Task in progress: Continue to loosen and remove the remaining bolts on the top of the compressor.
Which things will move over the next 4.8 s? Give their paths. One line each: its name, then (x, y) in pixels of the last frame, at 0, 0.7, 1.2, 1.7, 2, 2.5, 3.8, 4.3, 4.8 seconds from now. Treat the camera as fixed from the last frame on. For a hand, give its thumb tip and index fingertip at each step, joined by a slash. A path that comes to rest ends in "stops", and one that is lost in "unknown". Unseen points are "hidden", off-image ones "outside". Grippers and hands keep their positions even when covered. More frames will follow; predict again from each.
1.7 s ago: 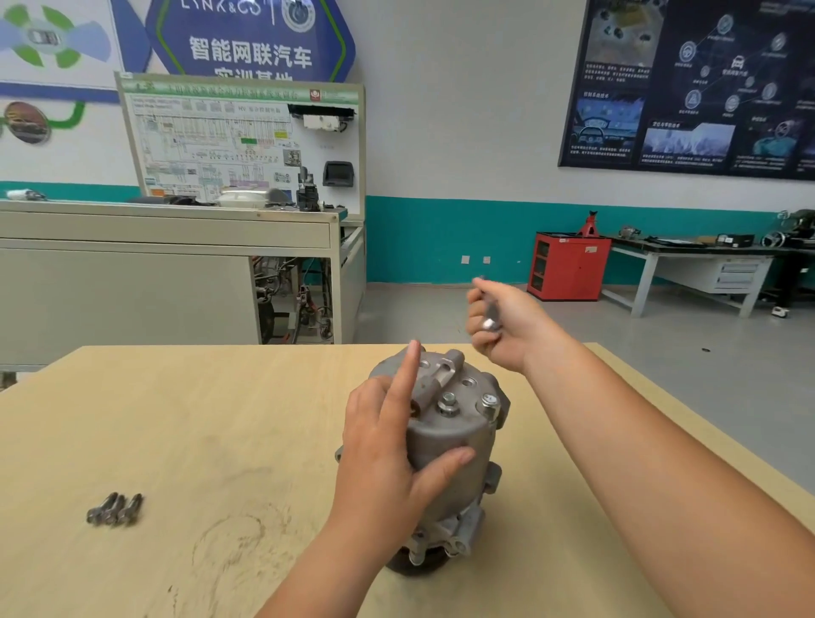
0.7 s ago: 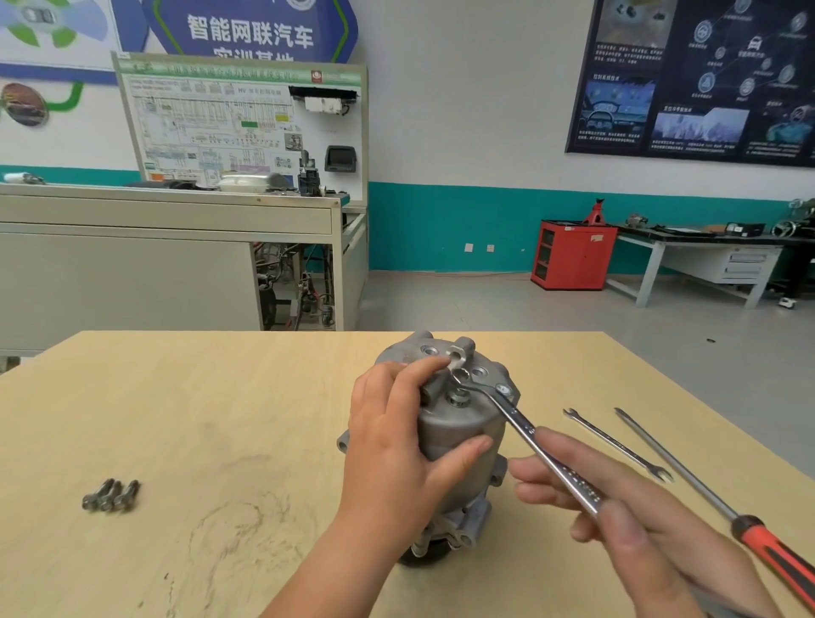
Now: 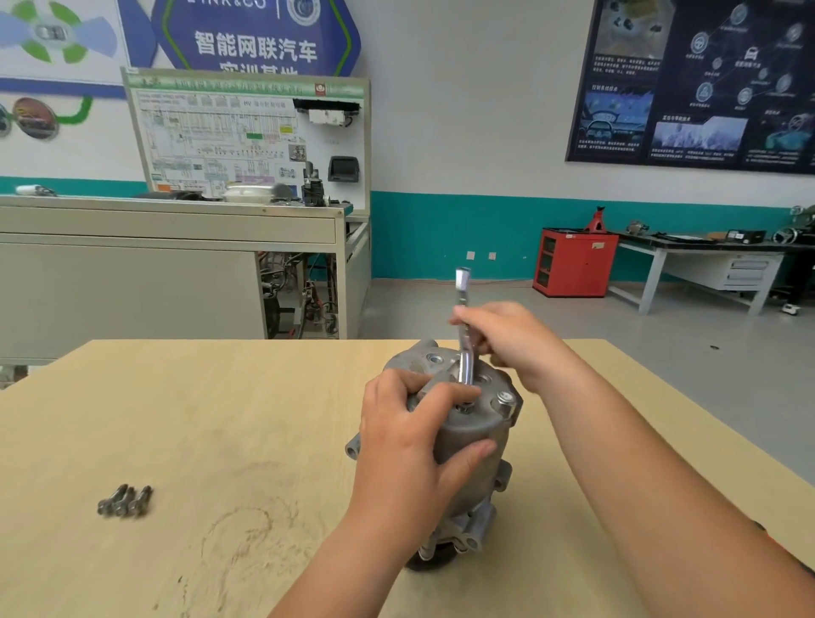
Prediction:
chrome offset box wrench: (465, 329) (543, 312) (650, 442) (567, 493) (609, 417) (443, 318) (571, 466) (485, 328) (357, 318)
left hand: (495, 441)/(483, 389) (502, 438)/(451, 349) (499, 444)/(455, 344) (485, 442)/(455, 360) (483, 450)/(469, 383) (482, 442)/(471, 374) (501, 436)/(468, 371) (496, 434)/(469, 374) (491, 444)/(425, 374)
right hand: (451, 306)/(447, 327) (539, 270)/(514, 274) (646, 473)/(610, 408) (590, 472)/(498, 443) (597, 382)/(565, 392) (417, 288)/(419, 298) (719, 593)/(520, 511) (471, 287)/(473, 296) (322, 308)/(322, 304)

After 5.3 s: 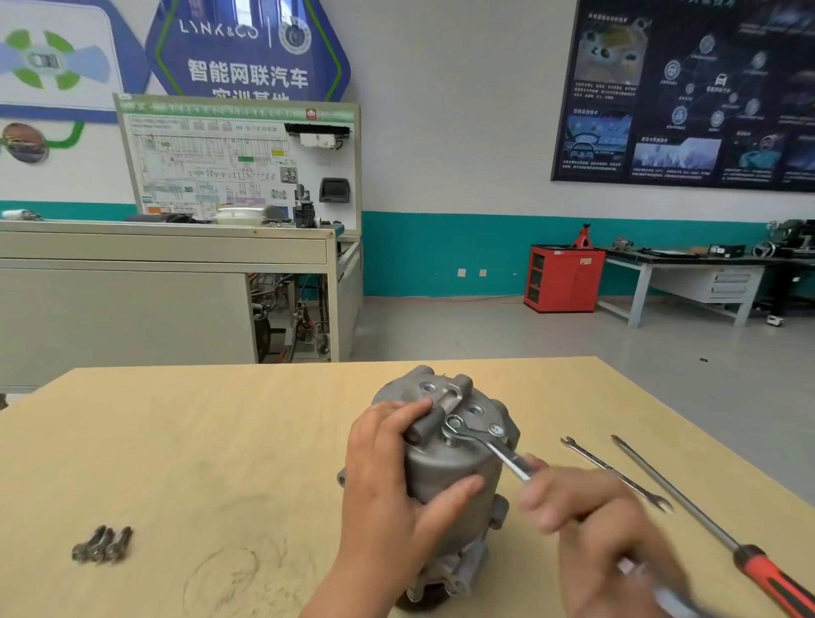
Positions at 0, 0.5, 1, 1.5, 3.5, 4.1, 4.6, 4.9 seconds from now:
chrome offset box wrench: (567, 512) (434, 352) (315, 506) (493, 360) (581, 413) (425, 344) (607, 476) (599, 525)
right hand: (501, 498)/(492, 511) (399, 327)/(414, 335) (309, 469)/(295, 467) (477, 319)/(481, 321) (575, 373)/(573, 379) (388, 300)/(382, 306) (554, 440)/(567, 458) (563, 491)/(563, 483)

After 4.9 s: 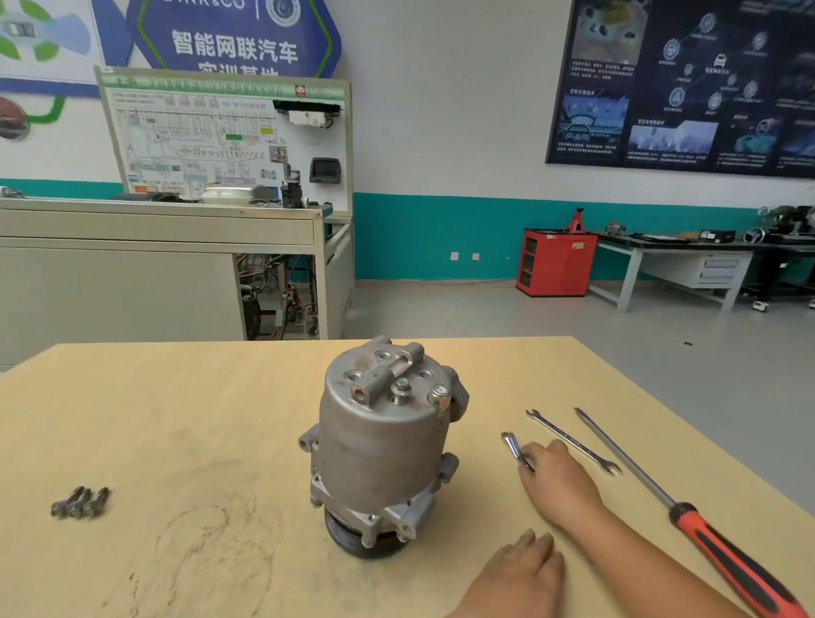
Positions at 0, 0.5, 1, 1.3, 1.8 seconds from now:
short steel hex bolt: (401, 390) (403, 388) (366, 378) (153, 523) (138, 499)
left hand: (533, 562)/(555, 545) (413, 410)/(429, 367) (387, 426)/(366, 331) (130, 548)/(123, 519) (107, 555)/(116, 509)
right hand: (521, 457)/(523, 451) (395, 391)/(391, 365) (331, 393)/(295, 378) (135, 521)/(118, 521) (125, 497)/(118, 489)

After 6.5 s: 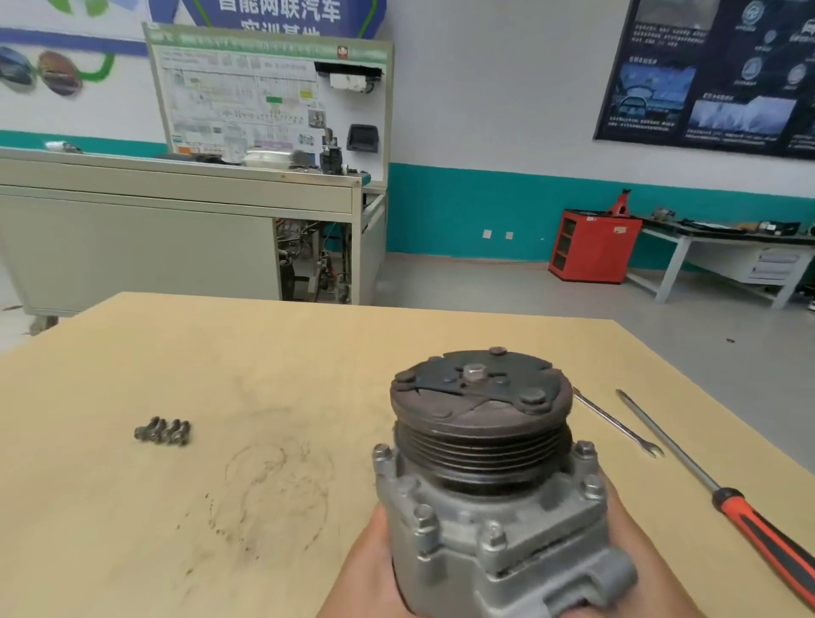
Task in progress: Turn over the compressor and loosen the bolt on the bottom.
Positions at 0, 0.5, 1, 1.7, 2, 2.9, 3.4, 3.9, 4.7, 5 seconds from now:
grey metal compressor: hidden (424, 456) (425, 427) (416, 407) (411, 406) (414, 413) hidden hidden (414, 405) (411, 407)
chrome offset box wrench: hidden (586, 465) (586, 465) (586, 465) (586, 465) hidden hidden hidden (625, 502) (579, 542)
silver hex flange bolt: hidden (434, 515) (452, 473) (440, 448) (447, 447) (447, 447) hidden hidden (449, 442) (449, 442)

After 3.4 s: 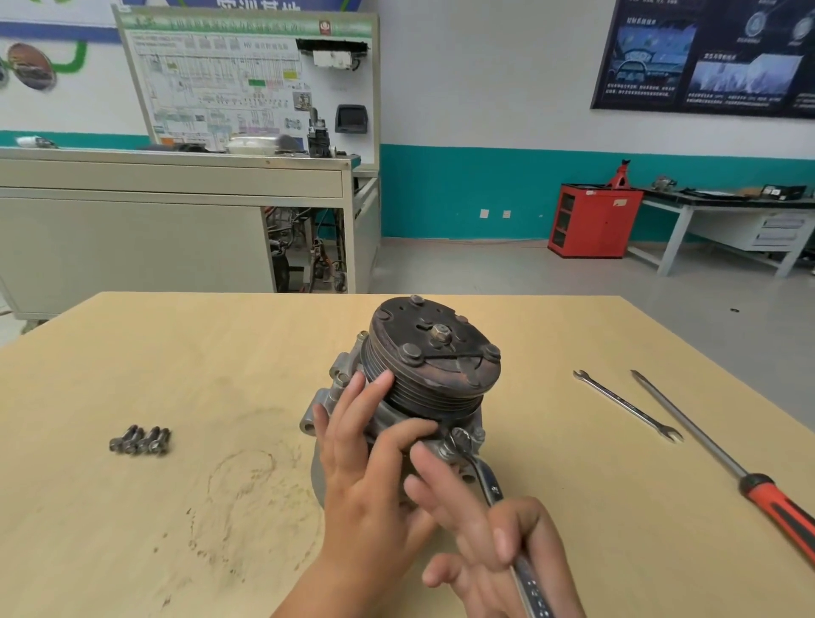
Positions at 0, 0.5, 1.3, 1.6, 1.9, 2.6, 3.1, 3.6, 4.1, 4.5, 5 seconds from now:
chrome offset box wrench: hidden hidden (650, 502) (605, 559) (526, 597) (538, 560) (576, 437) (671, 476) (548, 567) (560, 439) (638, 531)

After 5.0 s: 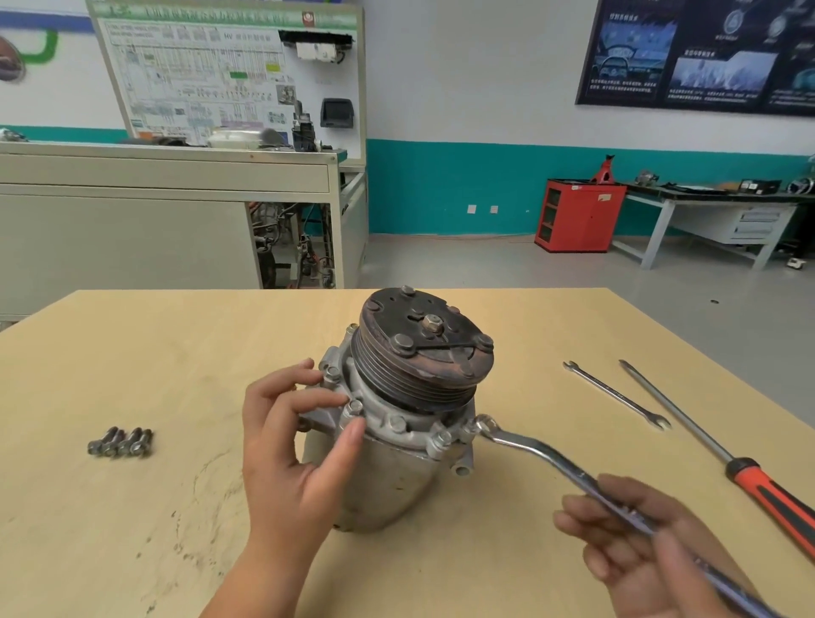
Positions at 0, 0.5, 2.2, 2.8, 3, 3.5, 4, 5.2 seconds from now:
chrome offset box wrench: (630, 517) (588, 508) (578, 518) (518, 397) (580, 407) (568, 512) (513, 511) (596, 441)
left hand: (356, 404)/(343, 390) (357, 405)/(358, 391) (335, 377)/(348, 371) (328, 373)/(351, 374) (326, 374)/(348, 372) (332, 382)/(332, 364) (327, 372)/(340, 367) (371, 398)/(353, 385)
right hand: (671, 454)/(588, 432) (590, 552)/(522, 495) (631, 457)/(580, 437) (519, 377)/(508, 392) (606, 390)/(589, 403) outside/(554, 511) (532, 501)/(472, 533) (621, 406)/(572, 418)

